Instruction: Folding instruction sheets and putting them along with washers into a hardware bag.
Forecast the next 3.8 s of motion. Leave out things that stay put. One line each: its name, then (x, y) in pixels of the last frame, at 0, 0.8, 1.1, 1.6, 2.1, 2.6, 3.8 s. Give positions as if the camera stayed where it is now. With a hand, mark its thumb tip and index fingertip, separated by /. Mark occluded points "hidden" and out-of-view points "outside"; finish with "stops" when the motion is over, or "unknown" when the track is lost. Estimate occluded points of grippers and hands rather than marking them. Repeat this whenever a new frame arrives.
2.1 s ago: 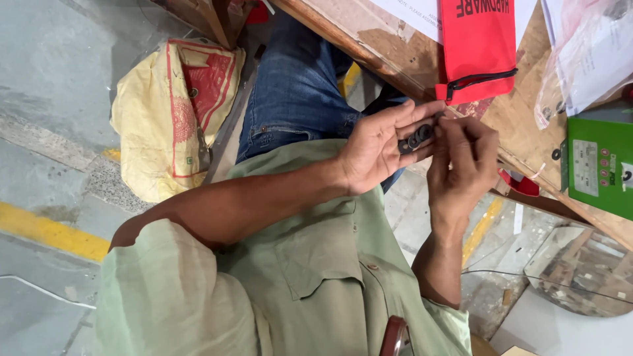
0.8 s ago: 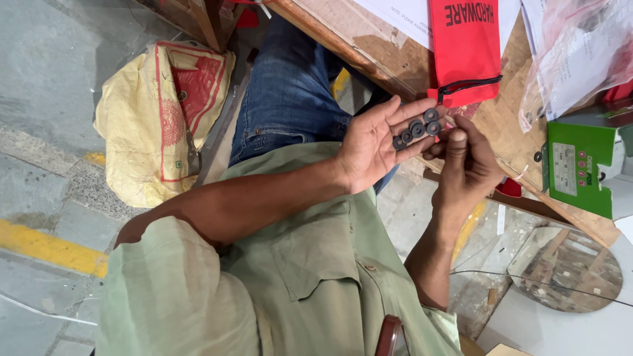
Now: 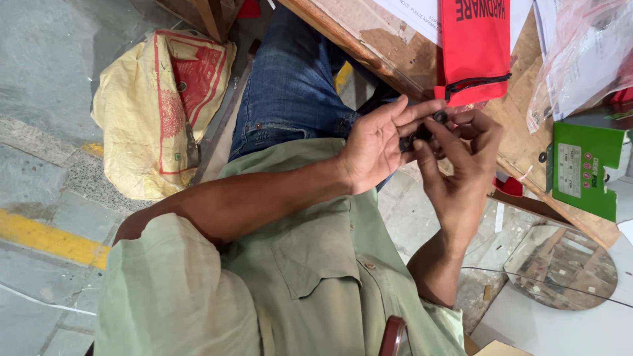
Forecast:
bunch of black washers: (419, 133) (408, 140) (415, 132) (426, 130) (431, 130) (426, 125) (441, 145)
left hand: (398, 97)/(441, 105) (398, 101)/(428, 108) (401, 96)/(440, 105) (401, 95)/(440, 105) (405, 98)/(445, 108) (397, 97)/(442, 114) (415, 101)/(465, 122)
right hand: (422, 141)/(434, 120) (423, 120)/(431, 103) (433, 134)/(440, 115) (435, 149)/(441, 142) (415, 156)/(435, 136) (409, 152)/(414, 132) (500, 184)/(496, 147)

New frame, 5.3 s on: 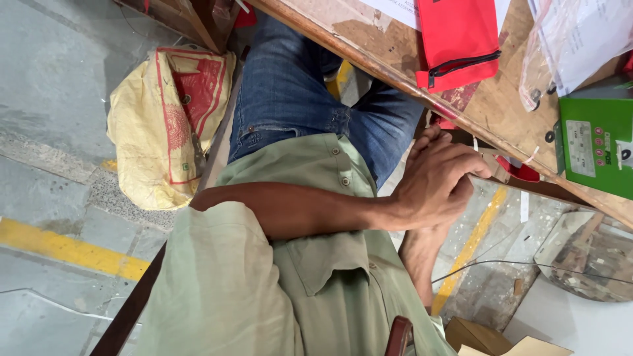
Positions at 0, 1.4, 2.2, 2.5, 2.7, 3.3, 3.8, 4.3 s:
bunch of black washers: hidden (489, 57) (458, 37) hidden hidden hidden hidden hidden
red HARDWARE zipper pouch: (458, 32) (488, 7) outside (474, 1) outside (454, 17) (443, 38) (436, 38)
left hand: (465, 180)/(480, 175) outside outside outside (461, 1)/outside (445, 59)/(447, 58) (435, 116)/(448, 68) (414, 96)/(430, 72)
right hand: (483, 164)/(478, 136) (565, 49)/(547, 24) (563, 9)/outside (574, 1)/outside outside (486, 80)/(484, 66) (488, 6)/outside outside

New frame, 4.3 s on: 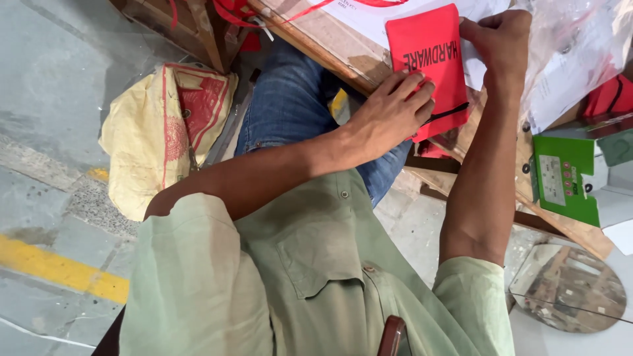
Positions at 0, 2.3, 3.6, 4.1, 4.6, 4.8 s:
small clear plastic packet with leaflet: hidden hidden (432, 128) (429, 179) (421, 207) (422, 205)
left hand: (410, 118)/(425, 98) (439, 34)/outside (428, 93)/(421, 115) (396, 177)/(420, 158) (410, 194)/(442, 153) (415, 194)/(451, 168)
right hand: (460, 21)/(480, 32) outside (453, 161)/(443, 148) (431, 186)/(465, 147) (415, 211)/(414, 193) (422, 203)/(418, 186)

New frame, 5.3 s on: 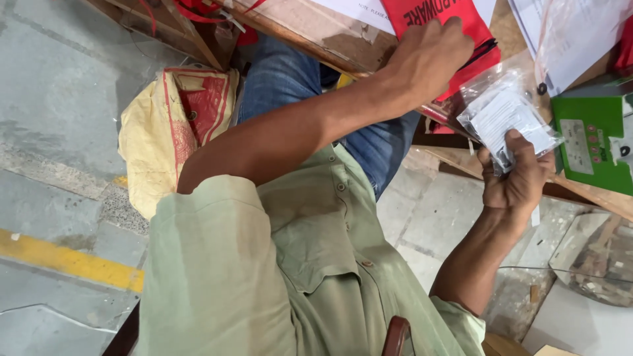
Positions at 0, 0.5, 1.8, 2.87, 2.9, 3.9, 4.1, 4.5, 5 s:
red HARDWARE zipper pouch: (445, 25) (435, 23) (435, 33) (444, 14) (446, 14) (451, 32) (474, 39) (473, 34) (500, 51)
small clear plastic packet with leaflet: (506, 119) (471, 109) (490, 78) hidden hidden hidden hidden hidden hidden
left hand: (446, 63)/(455, 52) (452, 56)/(453, 52) (466, 78)/(473, 59) (445, 44)/outside (443, 47)/outside (430, 42)/outside (431, 40)/outside (438, 62)/outside (454, 64)/outside
right hand: (517, 131)/(524, 119) (477, 107)/(481, 97) (449, 88)/(441, 91) (450, 73)/(461, 41) (452, 75)/(457, 44) (452, 98)/(471, 60) (468, 111)/(487, 82) (463, 90)/(501, 71) (502, 99)/(508, 99)

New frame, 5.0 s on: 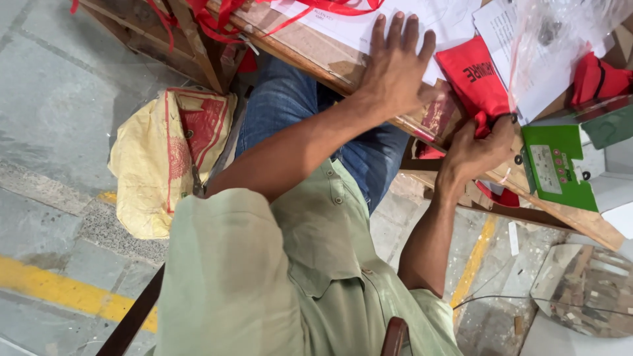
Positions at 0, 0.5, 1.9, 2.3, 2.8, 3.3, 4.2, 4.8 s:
red HARDWARE zipper pouch: (477, 82) (467, 91) stops
large white paper sheet: (356, 26) (356, 26) (405, 29) (405, 30) (406, 30) (418, 13) (374, 24) (339, 27)
left hand: (439, 91)/(426, 29) (419, 23)/outside (440, 15)/(415, 27) (439, 16)/(413, 32) (437, 21)/(417, 31) (432, 41)/(423, 22) (461, 56)/(466, 42) (443, 12)/(438, 6)
right hand: (480, 122)/(485, 122) (476, 131)/(530, 129) (382, 53)/(398, 28) (382, 56)/(400, 32) (381, 55)/(398, 32) (385, 58)/(400, 40) (412, 67)/(417, 49) (423, 86)/(460, 60)

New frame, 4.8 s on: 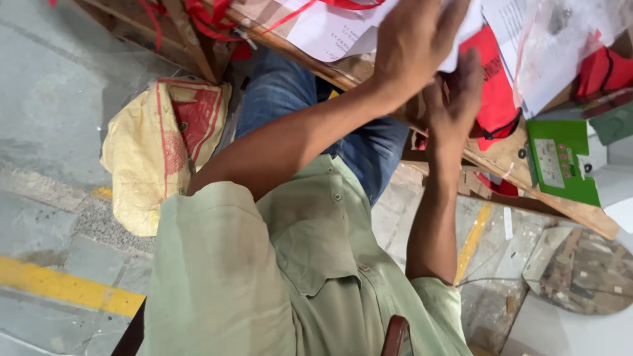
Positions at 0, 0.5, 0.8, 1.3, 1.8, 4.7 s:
large white paper sheet: (366, 30) (425, 39) (434, 29) (440, 14) (441, 17) (370, 26)
printed instruction sheet: (524, 49) (524, 49) hidden hidden hidden (489, 154)
left hand: (472, 3)/outside (411, 11)/(401, 32) (413, 10)/outside (411, 5)/outside (413, 6)/outside unknown
right hand: (438, 81)/(479, 52) (520, 90)/(516, 59) (490, 26)/(496, 10) (492, 12)/outside (491, 11)/(492, 0) (464, 213)/(467, 201)

